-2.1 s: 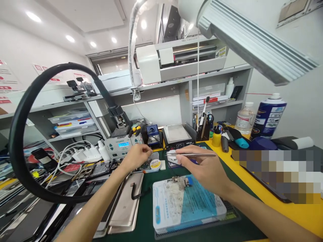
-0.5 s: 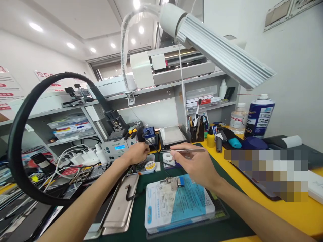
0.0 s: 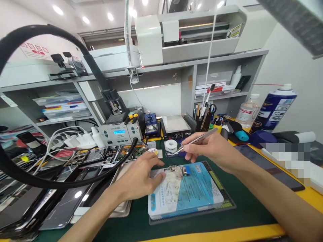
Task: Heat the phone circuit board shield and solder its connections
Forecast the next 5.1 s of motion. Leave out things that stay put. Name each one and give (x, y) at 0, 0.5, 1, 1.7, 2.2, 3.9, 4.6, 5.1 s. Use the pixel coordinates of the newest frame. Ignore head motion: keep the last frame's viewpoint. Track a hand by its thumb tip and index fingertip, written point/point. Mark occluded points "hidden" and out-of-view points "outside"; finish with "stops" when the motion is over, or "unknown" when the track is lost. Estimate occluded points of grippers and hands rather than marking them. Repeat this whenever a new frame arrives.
metal tweezers: (196, 141) (191, 153) (192, 154) (189, 158) (188, 158) hidden (197, 144) (196, 142)
left hand: (163, 173)/(164, 167) (162, 169)/(165, 171) (160, 172)/(164, 173) (160, 173)/(162, 173) (160, 173)/(162, 173) (154, 168)/(159, 168) (151, 154)/(149, 149) (158, 154)/(155, 149)
right hand: (181, 148)/(180, 147) (179, 159)/(178, 159) (178, 160)/(178, 160) (175, 166)/(173, 166) (175, 167)/(172, 166) unknown

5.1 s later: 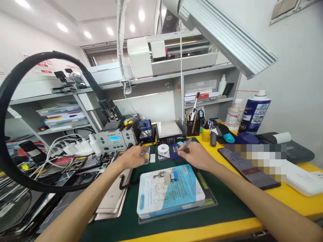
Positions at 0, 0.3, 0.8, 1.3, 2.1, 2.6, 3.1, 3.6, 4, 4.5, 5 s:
round flux tin lid: (145, 155) (144, 156) (146, 155) (145, 154) (144, 155) (138, 150) (124, 156) (109, 189) (108, 193) (111, 193) (111, 194)
left hand: (150, 158)/(148, 153) (149, 159)/(146, 154) (150, 158)/(147, 153) (149, 158)/(147, 153) (148, 159)/(146, 154) (144, 153)/(140, 149) (130, 158)/(127, 155) (115, 189)/(109, 184) (113, 194)/(112, 186) (113, 196)/(116, 182) (117, 169)/(115, 163)

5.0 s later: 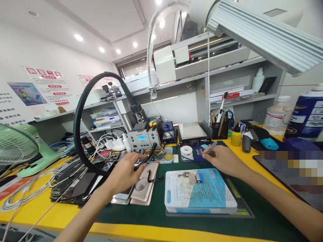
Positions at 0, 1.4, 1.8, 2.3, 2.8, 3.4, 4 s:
green desoldering wick spool: hidden hidden (150, 116) (160, 150) (173, 159) stops

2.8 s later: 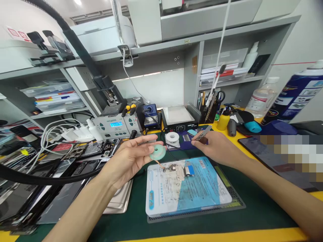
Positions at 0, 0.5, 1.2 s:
left hand: (154, 148)/(156, 137) (157, 149)/(158, 142) (158, 148)/(160, 144)

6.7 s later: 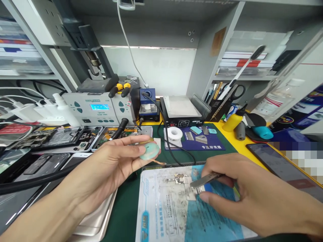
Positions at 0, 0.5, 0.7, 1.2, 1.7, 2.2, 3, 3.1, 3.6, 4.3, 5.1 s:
metal tweezers: (204, 180) hidden (219, 144) (204, 146) (205, 150) (205, 151) (200, 148) (210, 157) stops
green desoldering wick spool: (149, 150) (148, 150) (147, 148) (146, 147) (145, 148) (144, 148) (144, 148) (144, 149) (152, 157) (154, 175) (151, 183)
left hand: (149, 153)/(151, 137) (147, 153)/(149, 137) (146, 149)/(148, 135) (148, 146)/(149, 134) (148, 145)/(148, 134) (149, 146)/(147, 134) (150, 147)/(148, 135) (150, 146)/(148, 134) (160, 158)/(157, 141) (173, 183)/(165, 163) (170, 194)/(169, 180)
right hand: (201, 188)/(209, 188) (206, 157)/(208, 164) (207, 145)/(210, 153) (207, 147)/(208, 150) (208, 149)/(208, 150) (208, 150)/(207, 151) (205, 149)/(206, 151) (204, 146)/(205, 149) (185, 175)/(178, 165) (182, 189)/(174, 192) (181, 198)/(170, 204)

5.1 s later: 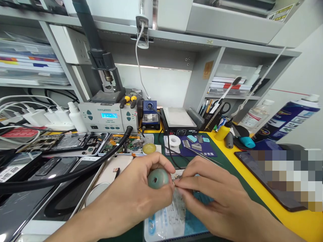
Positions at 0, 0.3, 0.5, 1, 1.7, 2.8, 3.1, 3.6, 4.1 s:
green desoldering wick spool: (158, 180) (158, 180) (159, 179) (160, 180) (161, 182) (161, 183) (163, 184) (164, 190) (161, 186)
left hand: (174, 188)/(172, 178) (174, 187)/(173, 176) (177, 187)/(174, 176) (180, 192)/(175, 179) (179, 193)/(177, 181) (181, 191)/(176, 178) (176, 187)/(177, 181) (182, 200)/(177, 185) (181, 204)/(176, 178)
right hand: (182, 189)/(175, 193) (183, 190)/(174, 190) (183, 189)/(174, 191) (184, 187)/(177, 193) (186, 187)/(179, 198) (186, 188)/(180, 193) (187, 189)/(182, 194) (187, 201)/(189, 206) (186, 208)/(185, 204)

